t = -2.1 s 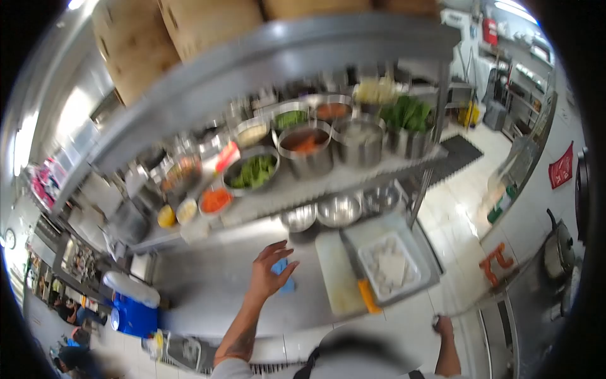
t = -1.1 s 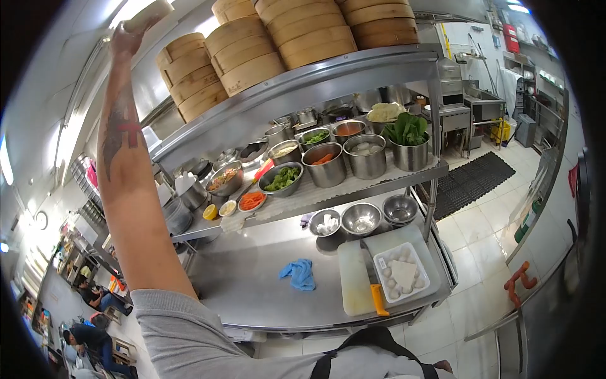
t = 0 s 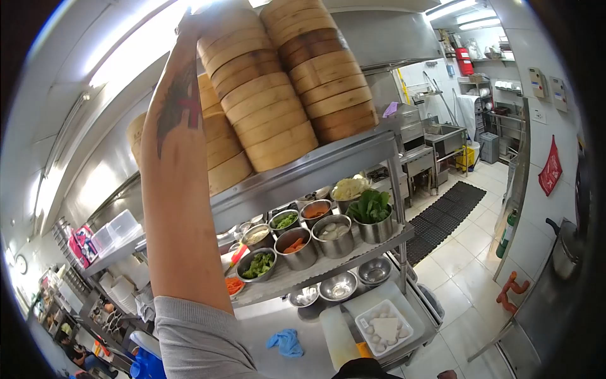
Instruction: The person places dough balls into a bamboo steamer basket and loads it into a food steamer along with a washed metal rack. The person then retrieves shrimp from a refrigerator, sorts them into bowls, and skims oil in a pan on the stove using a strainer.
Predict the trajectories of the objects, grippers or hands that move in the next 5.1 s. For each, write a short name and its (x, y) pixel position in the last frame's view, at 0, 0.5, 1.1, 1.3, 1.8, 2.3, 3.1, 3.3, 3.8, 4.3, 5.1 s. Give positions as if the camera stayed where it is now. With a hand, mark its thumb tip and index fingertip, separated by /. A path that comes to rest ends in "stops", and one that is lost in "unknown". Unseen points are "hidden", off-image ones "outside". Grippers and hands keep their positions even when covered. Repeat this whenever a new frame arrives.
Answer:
bamboo steamer basket: (223, 13) (258, 236) (303, 369) (307, 367) (290, 361) (307, 347) stops
knife with orange handle: (358, 339) (358, 339) (358, 339) (360, 337) (365, 337) (413, 332) (425, 297) (437, 300) (472, 310) (408, 337) (454, 312)
white plastic tray: (383, 328) (383, 328) (383, 328) (383, 328) (383, 328) (383, 328) (387, 330) (387, 329) (375, 335) stops
folded white paper liner: (385, 329) (385, 329) (385, 329) (385, 329) (385, 329) (385, 329) (386, 329) (387, 329) (381, 333) (377, 339) (376, 333)
left hand: (217, 12)/(193, 14) (161, 128)/(143, 115) outside/(302, 378) (315, 378)/(305, 375) (296, 373)/(291, 370) (337, 347)/(331, 341) (375, 331)/(371, 321) (376, 331)/(371, 320) (375, 335)/(368, 323) (388, 331)/(381, 323) (361, 352)/(359, 351)
right hand: (436, 373)/(437, 372) outside (405, 347)/(406, 341) (360, 358)/(359, 351) (358, 356)/(359, 344) (397, 349)/(400, 338) (404, 306)/(405, 305) (416, 311)/(417, 310) (464, 315)/(461, 312) (411, 351)/(412, 336) (447, 317)/(444, 313)

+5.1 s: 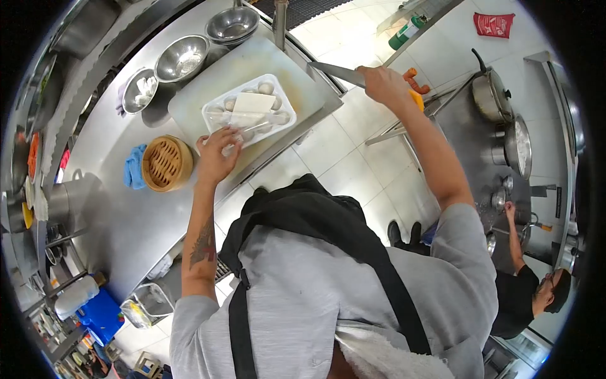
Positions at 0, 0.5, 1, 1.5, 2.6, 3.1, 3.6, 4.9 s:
knife with orange handle: (362, 81) (330, 76) (330, 71) stops
perforated white paper liner: hidden hidden (258, 92) (292, 75) (181, 165) (166, 159) (167, 148) (166, 162)
folded white paper liner: (253, 107) (257, 106) (251, 95) (257, 87) (192, 96) stops
left hand: (240, 143)/(236, 141) (252, 127)/(243, 106) (237, 103)/(217, 96) (253, 93)/(232, 76) (143, 179)/(139, 166) (140, 177)/(131, 174) (148, 172)/(142, 155) (151, 183)/(149, 183)
right hand: (366, 83)/(360, 76) (324, 71)/(321, 68) (281, 90)/(280, 87) (291, 70)/(294, 72) (173, 145)/(165, 147) (156, 143)/(145, 134) (167, 170)/(163, 167) (162, 150)/(159, 151)

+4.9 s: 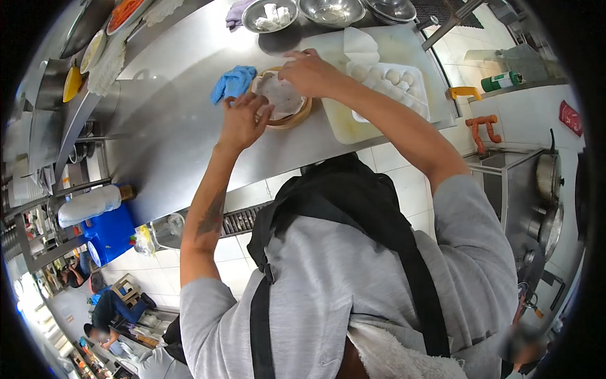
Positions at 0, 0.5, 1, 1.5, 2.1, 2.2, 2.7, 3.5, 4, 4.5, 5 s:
white plastic tray: (388, 93) (388, 93) (392, 103) (378, 107) (382, 106) (379, 106) (379, 106) (393, 103) (388, 104) (384, 105) (378, 102)
white dough ball: hidden hidden hidden (363, 77) (361, 74) (336, 70) (266, 85) stops
white dough ball: hidden hidden hidden (368, 93) hidden hidden hidden hidden hidden (362, 74) (286, 86)
left hand: (273, 109)/(268, 109) (300, 89)/(298, 81) (388, 75)/(393, 68) (356, 92)/(349, 90) (346, 89)/(339, 91) (334, 98)/(328, 100) (285, 126)/(282, 129) (361, 69)/(355, 78) (351, 65)/(348, 76) (351, 65)/(347, 74) (282, 115)/(276, 115)
right hand: (298, 81)/(290, 80) (364, 71)/(360, 66) (417, 80)/(412, 76) (377, 94)/(371, 83) (359, 82)/(362, 69) (335, 73)/(339, 60) (306, 67)/(308, 59) (377, 79)/(379, 67) (369, 83)/(368, 75) (369, 81)/(369, 66) (294, 89)/(288, 75)

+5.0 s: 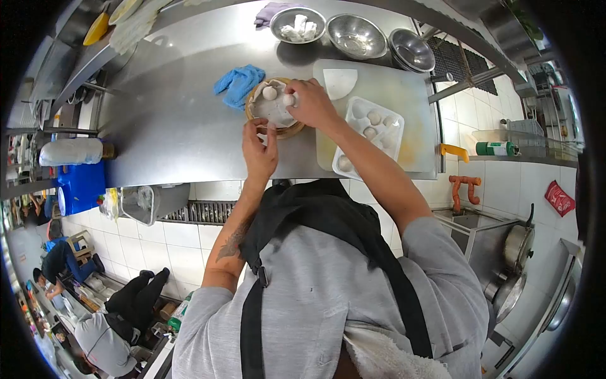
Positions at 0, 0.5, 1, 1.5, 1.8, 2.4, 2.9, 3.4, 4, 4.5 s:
white dough ball: (349, 144) (349, 144) (352, 145) (346, 113) (261, 107) stops
left hand: (274, 127)/(268, 125) (284, 132)/(281, 131) (348, 144)/(337, 147) (324, 142)/(319, 144) (266, 154)/(264, 156) (357, 115)/(347, 104) (367, 99)/(360, 103) (362, 99)/(354, 100) stops
right hand: (293, 106)/(292, 91) (363, 92)/(367, 79) (357, 148)/(359, 138) (346, 122)/(349, 111) (267, 110)/(263, 103) (384, 111)/(384, 106) (386, 126)/(389, 115) (383, 120)/(386, 110) (380, 127)/(385, 117) (379, 127)/(385, 117)

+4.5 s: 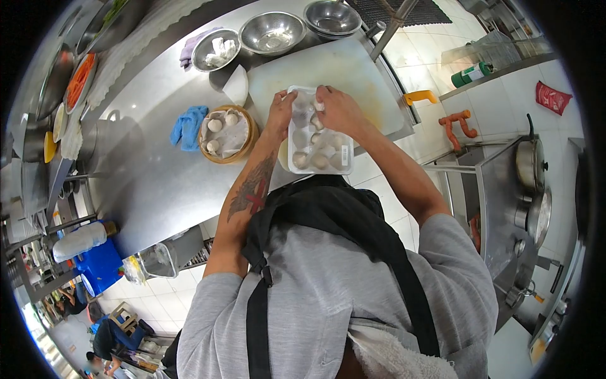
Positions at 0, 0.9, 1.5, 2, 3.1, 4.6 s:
white plastic tray: (320, 131) (305, 136) (323, 135) (326, 126) (320, 132) (316, 126)
white dough ball: (319, 104) (227, 136) stops
white dough ball: hidden hidden hidden (296, 100) (285, 106) (241, 126)
left hand: (296, 92)/(292, 92) (224, 174)/(220, 168) (326, 94)/(322, 73) (292, 110)/(281, 116) (278, 111)/(279, 129) (279, 146)/(286, 149)
right hand: (321, 111)/(322, 98) (245, 111)/(238, 102) (346, 115)/(338, 114) (303, 105)/(306, 91) (288, 121)/(286, 111) (310, 129)/(309, 118)

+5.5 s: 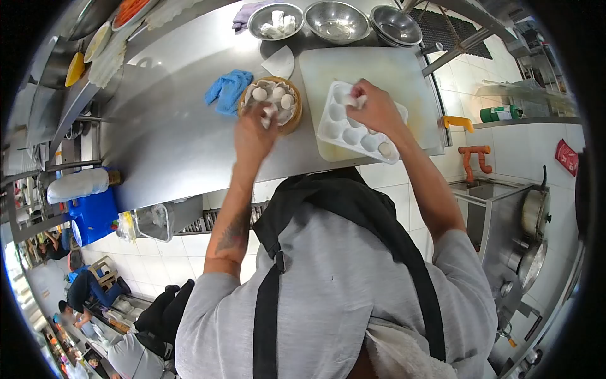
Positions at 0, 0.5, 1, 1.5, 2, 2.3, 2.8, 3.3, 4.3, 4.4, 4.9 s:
bamboo steamer basket: (272, 106) (272, 106) (272, 106) (272, 106) (272, 107) (367, 103) (513, 129) (515, 105) (504, 28) (502, 24) (507, 19)
perforated white paper liner: (272, 102) (272, 102) (272, 102) (272, 102) (268, 106) (361, 96) (513, 124) (516, 106) (504, 28) (503, 24) (508, 20)
white dough ball: (259, 94) (259, 94) (259, 94) (259, 94) (259, 92) (353, 73) (518, 118) hidden hidden hidden hidden
white dough ball: (278, 93) (278, 93) (278, 93) (278, 93) (277, 92) (372, 83) (516, 127) hidden hidden hidden hidden
white dough ball: (253, 114) (253, 114) (253, 114) (253, 114) (251, 113) (344, 99) (515, 120) hidden hidden hidden hidden
white dough ball: (270, 110) (270, 110) (270, 110) (270, 110) (264, 107) (359, 96) (512, 124) hidden hidden hidden hidden
white dough ball: (287, 101) (287, 101) (287, 101) (287, 101) (286, 102) (382, 102) (512, 135) hidden hidden hidden hidden
white dough ball: (351, 100) (276, 116) (275, 116) (274, 115) (279, 117) (368, 117) (514, 138) hidden hidden hidden hidden
left hand: (283, 120)/(276, 113) (261, 121)/(257, 109) (265, 120)/(262, 115) (255, 124)/(252, 116) (247, 116)/(238, 109) (339, 101)/(325, 90) (518, 119)/(513, 116) (517, 93)/(516, 91) (441, 13)/(436, 15) (444, 13)/(441, 15) unknown
right hand: (347, 110)/(354, 97) (284, 117)/(283, 109) (277, 111)/(279, 95) (290, 98)/(293, 94) (393, 120)/(394, 112) (497, 168)/(498, 161) (539, 143)/(532, 140) (529, 110)/(527, 112) (514, 31)/(513, 33) (512, 26)/(512, 29) (515, 21)/(515, 23)

